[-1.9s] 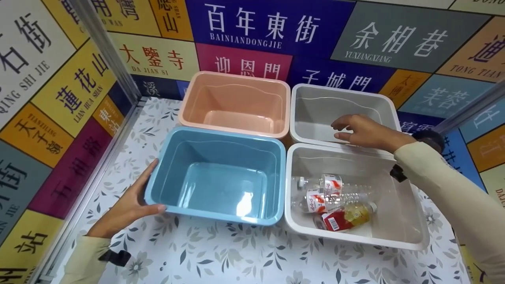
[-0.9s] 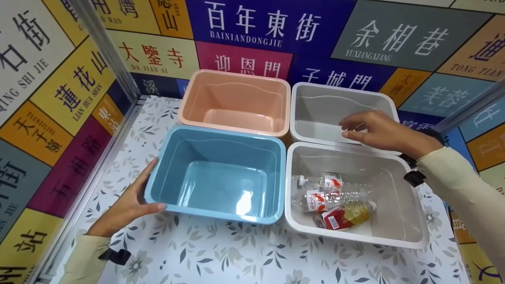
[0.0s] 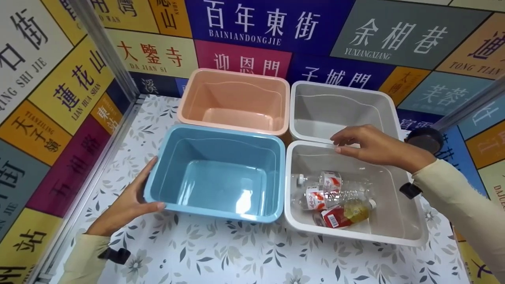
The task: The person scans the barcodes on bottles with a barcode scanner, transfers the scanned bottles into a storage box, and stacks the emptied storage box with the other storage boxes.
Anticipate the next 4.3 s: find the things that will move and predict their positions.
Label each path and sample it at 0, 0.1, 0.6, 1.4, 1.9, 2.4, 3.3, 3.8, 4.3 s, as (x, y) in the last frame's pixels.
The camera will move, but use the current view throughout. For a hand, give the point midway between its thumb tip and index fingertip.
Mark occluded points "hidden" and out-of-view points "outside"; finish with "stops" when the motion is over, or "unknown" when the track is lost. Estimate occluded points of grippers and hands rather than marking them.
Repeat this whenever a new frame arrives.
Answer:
right hand: (338, 143) (337, 145) (337, 149) (336, 159) (334, 164) (332, 171) (331, 177) (331, 182) (331, 186)

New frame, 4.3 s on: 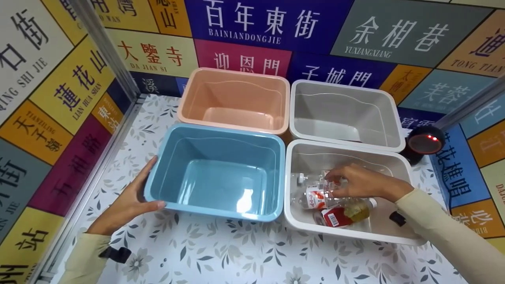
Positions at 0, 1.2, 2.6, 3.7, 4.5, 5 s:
clear water bottle with red and white label: (320, 198) (321, 197) (324, 197) (329, 192) (332, 186) (335, 181)
right hand: (331, 185) (329, 193) (335, 193) (340, 188) (344, 182) (348, 177)

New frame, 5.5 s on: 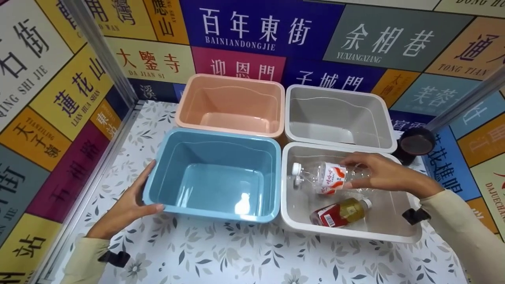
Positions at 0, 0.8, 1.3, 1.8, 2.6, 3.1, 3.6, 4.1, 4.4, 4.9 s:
clear water bottle with red and white label: (334, 175) (344, 168) (350, 166) (356, 164) (366, 159) (372, 156) (380, 153) (390, 150) (395, 148) (404, 148)
right hand: (346, 173) (358, 167) (363, 164) (369, 163) (380, 161) (388, 158) (397, 155) (405, 152) (411, 150) (417, 149)

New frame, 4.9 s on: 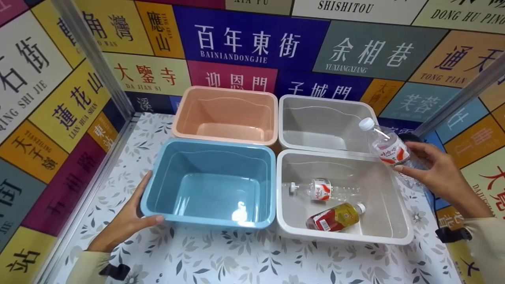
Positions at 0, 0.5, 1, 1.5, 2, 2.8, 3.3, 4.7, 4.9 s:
clear water bottle with red and white label: (392, 152) (399, 152) (404, 153) (411, 154) (415, 157) (420, 160) stops
right hand: (404, 153) (408, 152) (413, 154) (421, 155) (424, 158) (428, 161) (430, 164) (428, 166) (427, 167)

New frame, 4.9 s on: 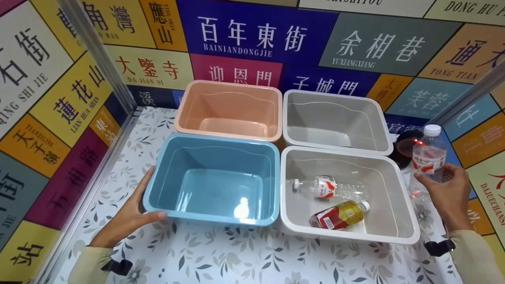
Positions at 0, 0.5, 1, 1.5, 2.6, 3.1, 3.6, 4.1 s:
clear water bottle with red and white label: (428, 162) (428, 162) (429, 163) (430, 162) (434, 155) (435, 152) (434, 147) (431, 144)
right hand: (434, 165) (434, 166) (433, 167) (432, 166) (440, 158) (441, 155) (439, 151) (437, 147)

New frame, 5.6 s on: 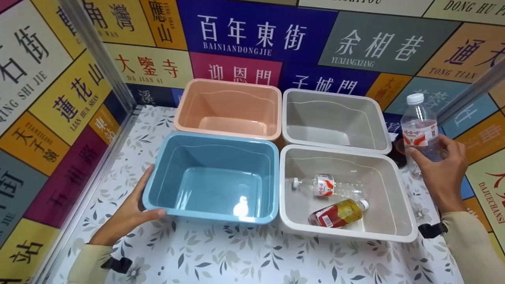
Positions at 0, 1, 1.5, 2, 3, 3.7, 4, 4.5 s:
clear water bottle with red and white label: (421, 135) (412, 129) (409, 126) (402, 124) (384, 124) (374, 124) (366, 124) (360, 124)
right hand: (428, 138) (421, 133) (419, 129) (412, 125) (394, 125) (383, 126) (378, 125) (371, 125)

